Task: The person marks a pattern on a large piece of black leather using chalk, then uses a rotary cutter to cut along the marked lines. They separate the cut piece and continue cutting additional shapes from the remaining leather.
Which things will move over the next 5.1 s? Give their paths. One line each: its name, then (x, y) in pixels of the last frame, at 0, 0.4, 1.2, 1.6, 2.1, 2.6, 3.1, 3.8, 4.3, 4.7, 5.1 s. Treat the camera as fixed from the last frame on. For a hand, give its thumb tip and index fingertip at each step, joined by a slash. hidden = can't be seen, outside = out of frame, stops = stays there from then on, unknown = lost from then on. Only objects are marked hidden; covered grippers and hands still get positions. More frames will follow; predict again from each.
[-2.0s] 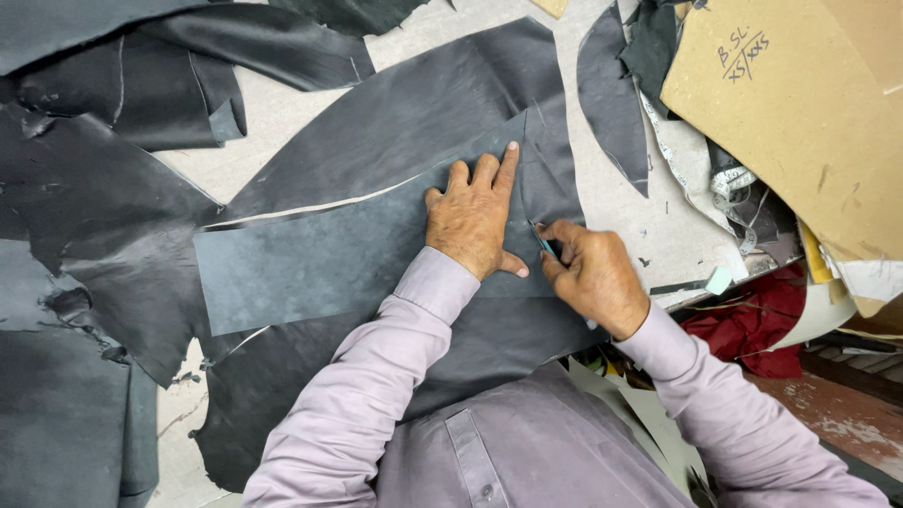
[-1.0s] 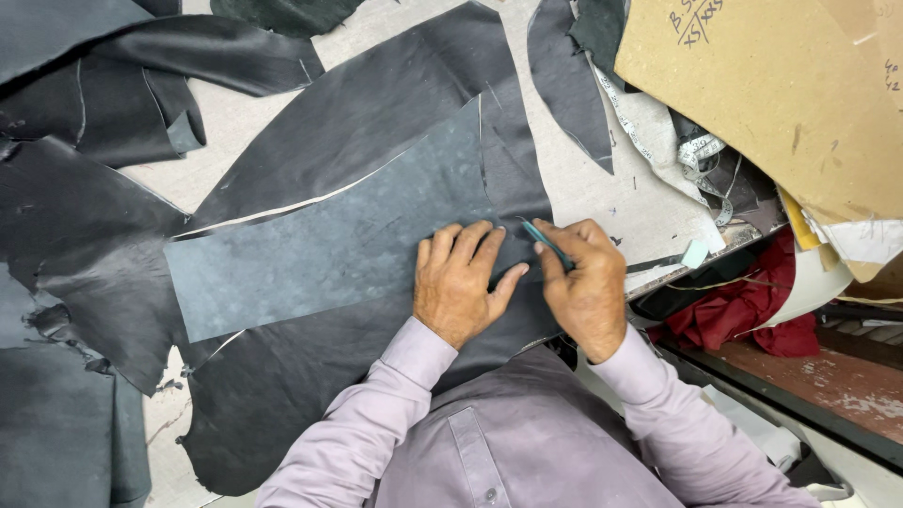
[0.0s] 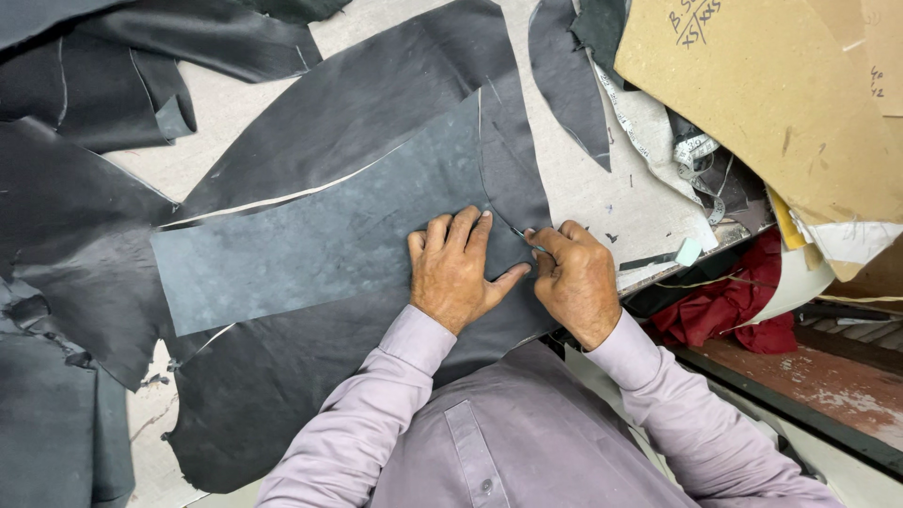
teal utility knife: (533, 246) (551, 245) (560, 277) (551, 283) (582, 321) (215, 354) (175, 347) (330, 312) (335, 308) (364, 301) (484, 283)
left hand: (526, 272)/(486, 216) (532, 271)/(489, 216) (523, 275)/(540, 260) (534, 278)/(549, 260) (440, 282)/(459, 271) (120, 324)/(128, 296) (132, 339)/(133, 298) (147, 334)/(148, 296) (271, 343)/(241, 297) (303, 336)/(271, 293) (310, 330)/(280, 290)
right hand: (541, 252)/(530, 231) (571, 248)/(553, 240) (556, 292)/(569, 268) (542, 292)/(555, 267) (572, 337)/(576, 306) (240, 358)/(188, 352) (156, 356)/(124, 351) (310, 311)/(297, 311) (310, 314)/(291, 310) (349, 315)/(320, 301) (480, 295)/(455, 283)

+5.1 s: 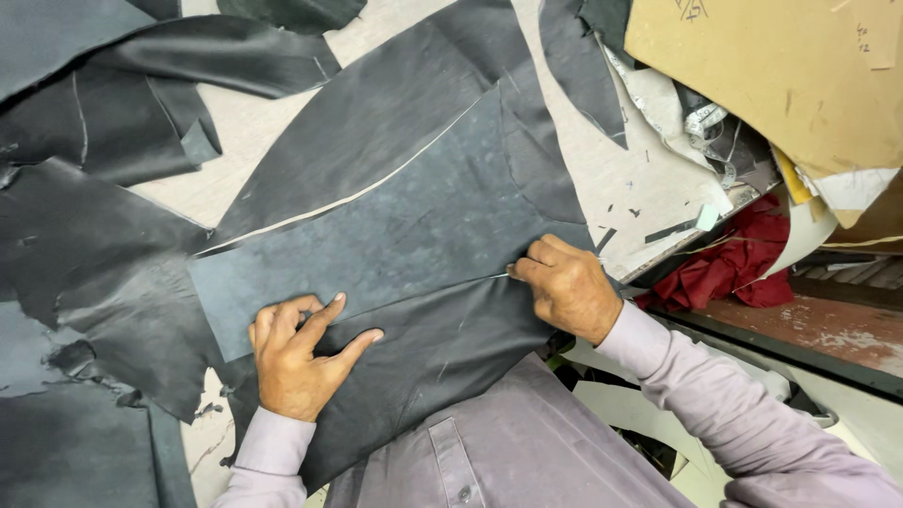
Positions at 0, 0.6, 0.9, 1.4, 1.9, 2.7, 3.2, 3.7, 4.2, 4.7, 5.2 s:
teal utility knife: (543, 268) (662, 217) (449, 179) (188, 337) (166, 280) (152, 247) (187, 242) (347, 178) (542, 193) (513, 144) (486, 222)
long blue-grey leather panel: (402, 243) (402, 243) (402, 243) (402, 243) (402, 243) (402, 243) (402, 243) (402, 243) (387, 245) (428, 280) (313, 343)
left hand: (376, 336)/(343, 299) (369, 338)/(334, 309) (287, 345)/(268, 337) (306, 345)/(261, 333) (313, 326)/(267, 320) (257, 326)/(221, 317) (199, 297)/(174, 279) (220, 286)/(169, 250) (235, 291)/(228, 264) (223, 416)/(251, 387) (59, 472)/(36, 456)
right hand: (539, 280)/(515, 271) (667, 225)/(648, 212) (468, 194)/(448, 181) (214, 309)/(172, 351) (205, 288)/(172, 313) (172, 245)/(138, 242) (195, 246)/(167, 246) (356, 189)/(347, 167) (520, 215)/(546, 184) (479, 202)/(494, 112) (474, 246)/(468, 230)

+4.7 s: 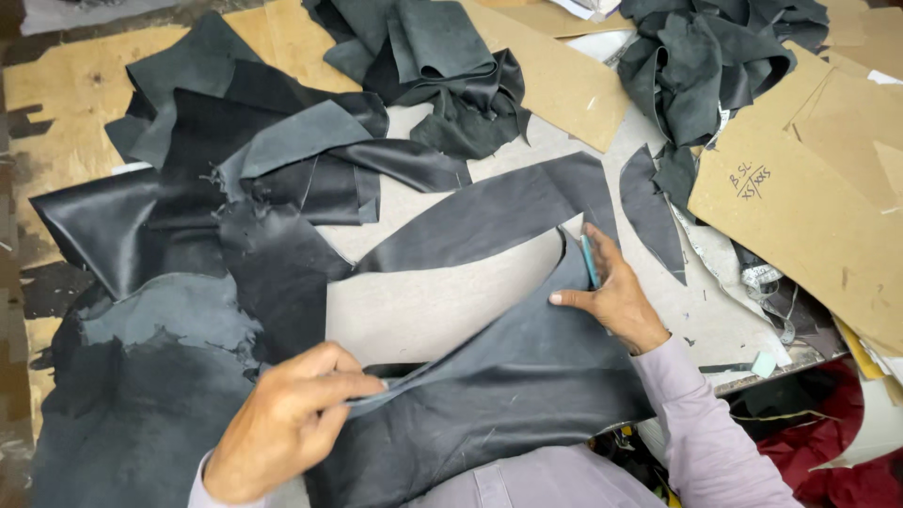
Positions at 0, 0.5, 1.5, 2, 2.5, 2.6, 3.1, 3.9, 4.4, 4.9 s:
teal utility knife: (590, 261) (557, 314) (519, 272) (523, 218) (538, 216) (540, 214) (541, 233) (582, 351) (600, 229) (587, 295)
long blue-grey leather panel: (501, 346) (403, 368) (392, 335) (394, 348) (453, 353) (456, 354) (453, 352) (439, 369) (462, 337) (469, 320)
long curved black leather offcut: (487, 212) (487, 212) (487, 212) (512, 185) (528, 180) (528, 179) (525, 185) (525, 185) (496, 212) (499, 214)
left hand: (333, 394)/(362, 377) (228, 393)/(225, 374) (267, 316)/(256, 299) (381, 254)/(368, 232) (490, 225)/(471, 218) (490, 224)/(473, 219) (488, 227)/(473, 223) (392, 367)/(422, 325) (430, 308)/(423, 307) (442, 325)/(432, 303)
right hand: (554, 299)/(578, 235) (543, 332)/(541, 318) (503, 276)/(516, 256) (508, 223)/(510, 215) (523, 220)/(525, 217) (525, 221)/(526, 217) (526, 234)/(533, 225) (563, 373)/(570, 347) (569, 236)/(575, 220) (559, 304)/(570, 263)

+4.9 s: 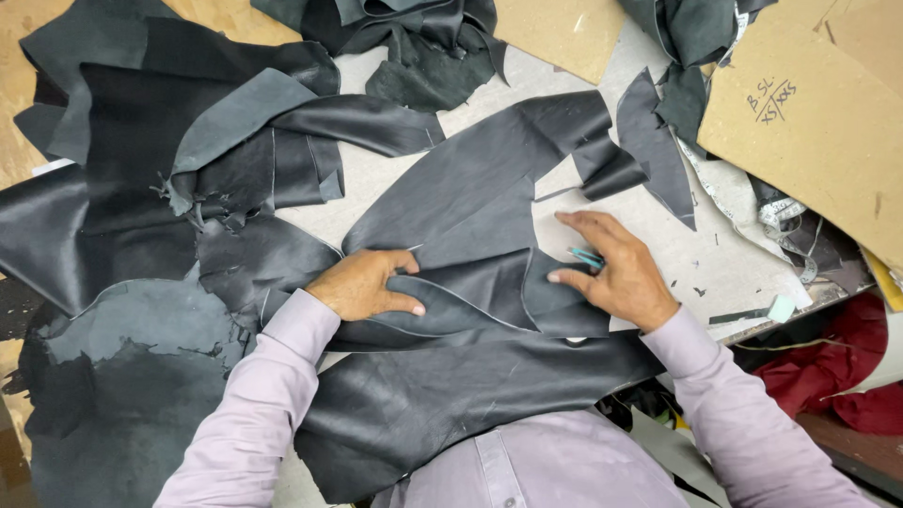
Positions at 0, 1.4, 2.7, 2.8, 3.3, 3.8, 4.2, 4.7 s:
teal utility knife: (587, 258) (567, 367) (614, 341) (612, 342) (617, 354) (626, 352) (597, 368) (597, 362)
long blue-grey leather panel: (459, 296) (463, 296) (450, 315) (451, 315) (463, 329) (456, 321) stops
left hand: (429, 305)/(417, 280) (456, 277)/(461, 225) (444, 300)/(437, 266) (436, 301)/(430, 262) (502, 334)/(507, 274) (513, 346)/(521, 284) (513, 341)/(520, 277) (508, 277)/(501, 230)
right hand: (555, 271)/(565, 223) (568, 342)/(565, 321) (575, 352)/(591, 323) (572, 354)/(591, 326) (586, 356)/(612, 332) (597, 357)/(616, 340) (583, 357)/(584, 343) (578, 352)/(581, 340)

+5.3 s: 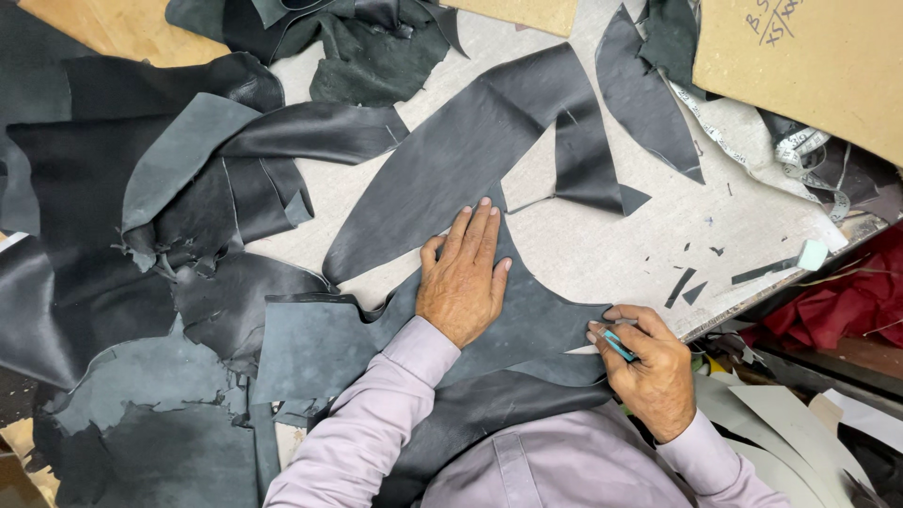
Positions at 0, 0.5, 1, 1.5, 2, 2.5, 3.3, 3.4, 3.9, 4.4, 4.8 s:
teal utility knife: (617, 344) (624, 238) outside (560, 166) (500, 208) (495, 215) (606, 262) (661, 274) (686, 324) (636, 349) (571, 321)
long curved black leather offcut: (449, 155) (449, 155) (444, 110) (417, 159) stops
left hand: (506, 264)/(493, 213) (506, 264)/(493, 213) (502, 264)/(490, 210) (484, 253)/(485, 207) (481, 248)/(484, 199) (485, 244)/(485, 199) (492, 271)/(492, 212) (501, 280)/(502, 235) (554, 360)/(545, 325) (549, 357)/(543, 326) (544, 354)/(532, 307)
right hand: (595, 338)/(599, 327) (581, 228)/(601, 193) (522, 8)/outside (544, 165)/(549, 139) (496, 220)/(499, 181) (490, 220)/(491, 189) (619, 287)/(610, 254) (661, 291)/(659, 257) (658, 325)/(674, 301) (613, 348)/(618, 330) (569, 326)/(568, 303)

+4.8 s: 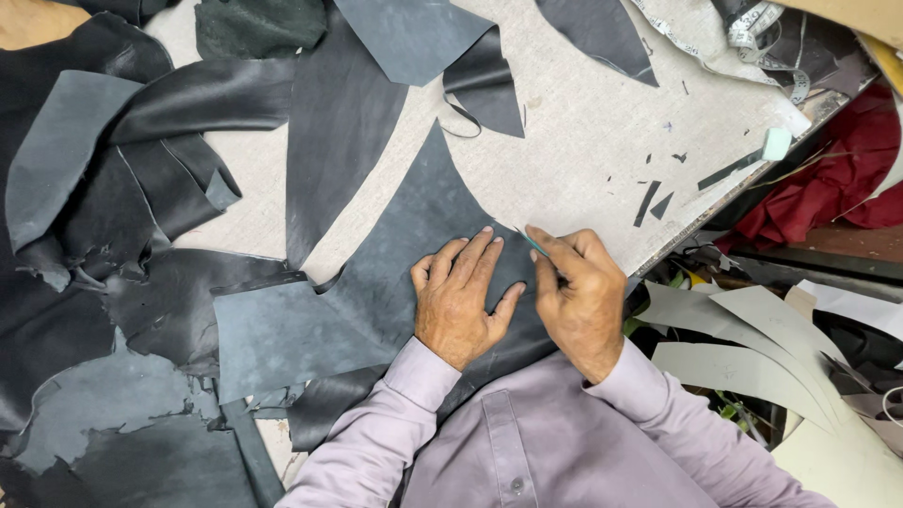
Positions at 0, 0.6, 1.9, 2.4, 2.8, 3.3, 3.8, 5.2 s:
teal utility knife: (538, 247) (514, 237) (595, 222) (602, 246) (692, 210) outside (695, 148) (709, 161)
long blue-grey leather panel: (395, 282) (395, 282) (395, 282) (405, 296) (447, 288) (584, 132) (459, 193) (462, 200)
left hand: (518, 288)/(497, 241) (512, 289)/(492, 233) (521, 286)/(497, 234) (540, 303)/(496, 231) (416, 312)/(386, 280) (267, 338)/(262, 300) (307, 349)/(270, 326) (299, 322)/(289, 325)
right hand: (537, 253)/(531, 229) (527, 243)/(516, 230) (629, 228)/(597, 218) (563, 277)/(578, 239) (618, 233)/(645, 222) outside (638, 141)/(635, 107) (651, 149)/(660, 131)

